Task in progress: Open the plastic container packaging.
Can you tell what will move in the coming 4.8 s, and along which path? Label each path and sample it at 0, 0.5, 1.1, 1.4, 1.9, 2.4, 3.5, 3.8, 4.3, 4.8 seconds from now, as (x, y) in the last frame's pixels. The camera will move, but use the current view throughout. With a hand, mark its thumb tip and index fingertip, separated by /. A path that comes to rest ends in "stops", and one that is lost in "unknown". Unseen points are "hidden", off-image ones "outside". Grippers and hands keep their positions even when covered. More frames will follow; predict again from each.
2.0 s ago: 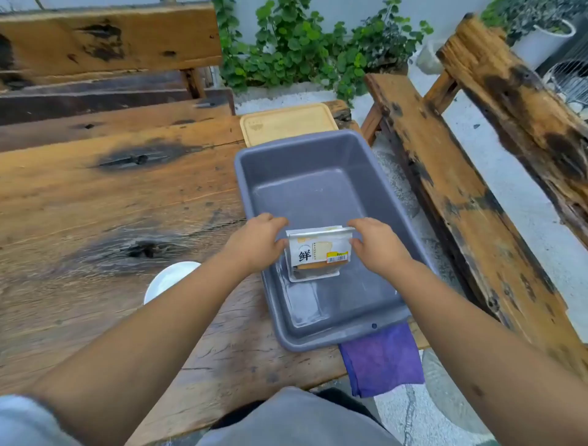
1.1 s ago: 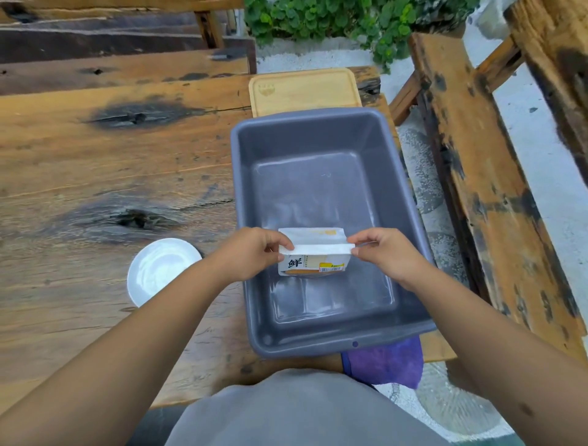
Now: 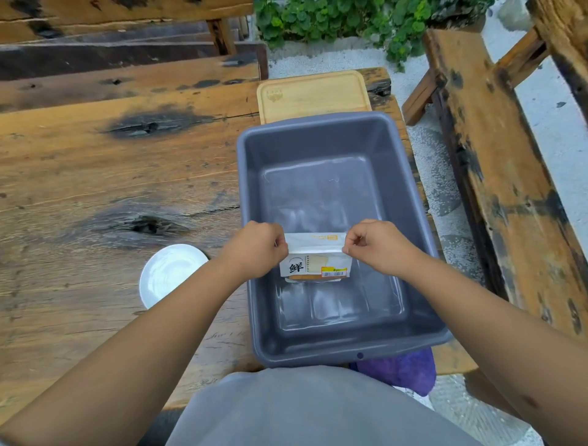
left hand: (280, 243)/(275, 250) (273, 255)/(275, 243) (287, 254)/(285, 246) (289, 251)/(284, 252) (284, 258)/(282, 255) (278, 263)/(281, 244) (294, 236)/(302, 229) (294, 233)/(296, 242) (297, 237)/(303, 243) (307, 234)/(301, 247)
right hand: (344, 250)/(348, 251) (358, 246)/(356, 249) (359, 247)/(357, 245) (361, 244)/(359, 247) (365, 246)/(363, 231) (357, 253)/(352, 234) (351, 237)/(353, 235) (352, 229)/(357, 238) (347, 229)/(353, 226) (352, 229)/(366, 223)

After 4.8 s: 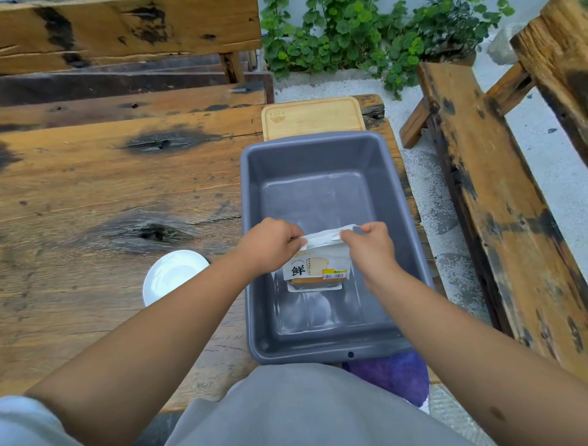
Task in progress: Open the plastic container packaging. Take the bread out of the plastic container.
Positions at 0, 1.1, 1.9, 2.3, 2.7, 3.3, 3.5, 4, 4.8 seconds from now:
white plastic bread bag: (318, 258) (315, 262) (311, 252) (311, 254) (305, 257) (305, 249) stops
stack of bread slices: hidden (305, 259) (305, 259) (305, 259) (305, 259) (294, 264) (297, 264) (297, 265) (297, 270)
left hand: (302, 237)/(296, 248) (304, 237)/(315, 214) (294, 270)/(288, 249) (288, 256)/(280, 266) (288, 272)/(292, 232) (290, 279)/(288, 222) (283, 283)/(290, 263) (271, 281)/(276, 278) (274, 279)/(279, 277)
right hand: (343, 233)/(357, 229) (332, 274)/(326, 250) (333, 277)/(337, 226) (343, 270)/(342, 221) (304, 252)/(298, 244) (293, 261)/(292, 251) (293, 256)/(298, 258) (299, 248)/(302, 254) (305, 262)/(302, 259)

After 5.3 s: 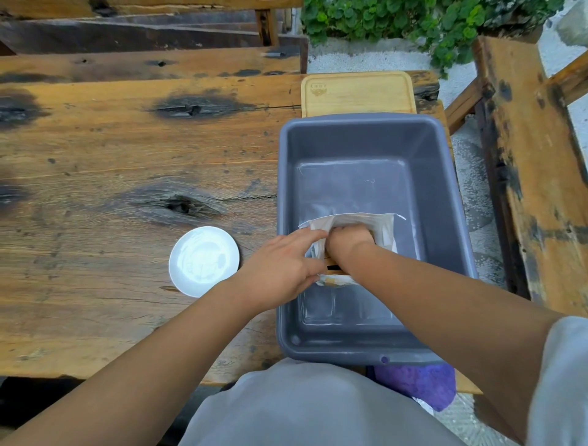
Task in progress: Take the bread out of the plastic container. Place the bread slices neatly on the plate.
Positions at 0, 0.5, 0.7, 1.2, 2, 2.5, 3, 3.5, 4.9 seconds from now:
white plastic bread bag: (349, 247) (359, 248) (364, 251) (362, 254) (348, 273) (363, 257) stops
stack of bread slices: (334, 266) (339, 267) (344, 262) (347, 269) (361, 259) (421, 227) (361, 251) (222, 348) (178, 240)
left hand: (317, 272)/(321, 270) (328, 272)/(332, 262) (328, 276)/(324, 266) (336, 275)/(334, 262) (358, 282)/(345, 215) (391, 249)/(378, 179) (327, 241)/(328, 198) (225, 324)/(227, 284) (187, 254)/(188, 235)
right hand: (342, 254)/(338, 252) (338, 253)/(339, 252) (349, 252)/(346, 245) (348, 254)/(342, 250) (352, 265)/(366, 234) (402, 224)/(401, 175) (400, 111)/(381, 76) (242, 309)/(246, 272) (197, 247)/(216, 235)

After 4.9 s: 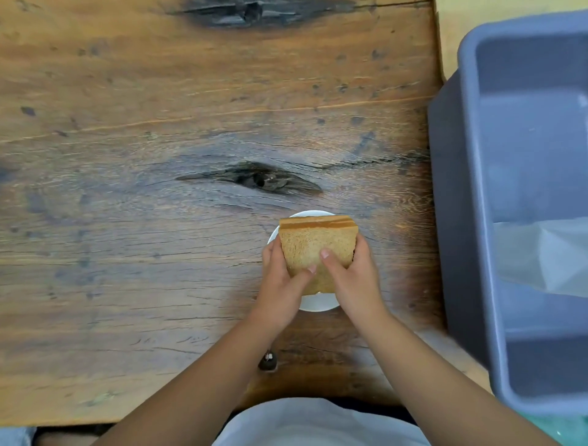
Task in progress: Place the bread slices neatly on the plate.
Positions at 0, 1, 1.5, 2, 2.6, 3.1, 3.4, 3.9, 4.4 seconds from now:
stack of bread slices: (318, 253) (316, 262) (318, 257) (318, 264) (318, 266) (318, 275) stops
left hand: (314, 264)/(296, 229) (309, 280)/(295, 243) (312, 274)/(297, 235) (318, 291)/(290, 251) (319, 296)/(279, 252) (316, 320)/(284, 277) (314, 322)/(288, 279) (294, 302)/(282, 274) (297, 279)/(296, 261)
right hand: (322, 250)/(336, 226) (325, 266)/(340, 243) (327, 263)/(338, 238) (331, 276)/(345, 250) (333, 282)/(348, 258) (333, 301)/(346, 281) (336, 302)/(349, 276) (340, 296)/(349, 270) (335, 278)/(336, 247)

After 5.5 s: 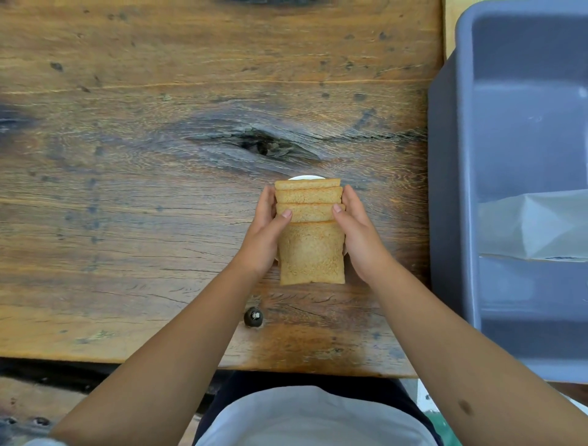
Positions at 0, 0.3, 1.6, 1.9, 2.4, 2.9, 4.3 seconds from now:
stack of bread slices: (311, 232) (310, 232) (310, 228) (310, 226) stops
left hand: (293, 211)/(280, 185) (271, 189)/(257, 176) (275, 173)/(276, 164) (272, 202)/(274, 196) (288, 205)/(297, 194) (301, 205)/(298, 194) (283, 226)/(277, 214)
right hand: (328, 207)/(328, 185) (344, 190)/(344, 181) (338, 170)/(335, 167) (343, 196)/(340, 192) (330, 195)/(323, 190) (322, 202)/(331, 193) (330, 228)/(340, 212)

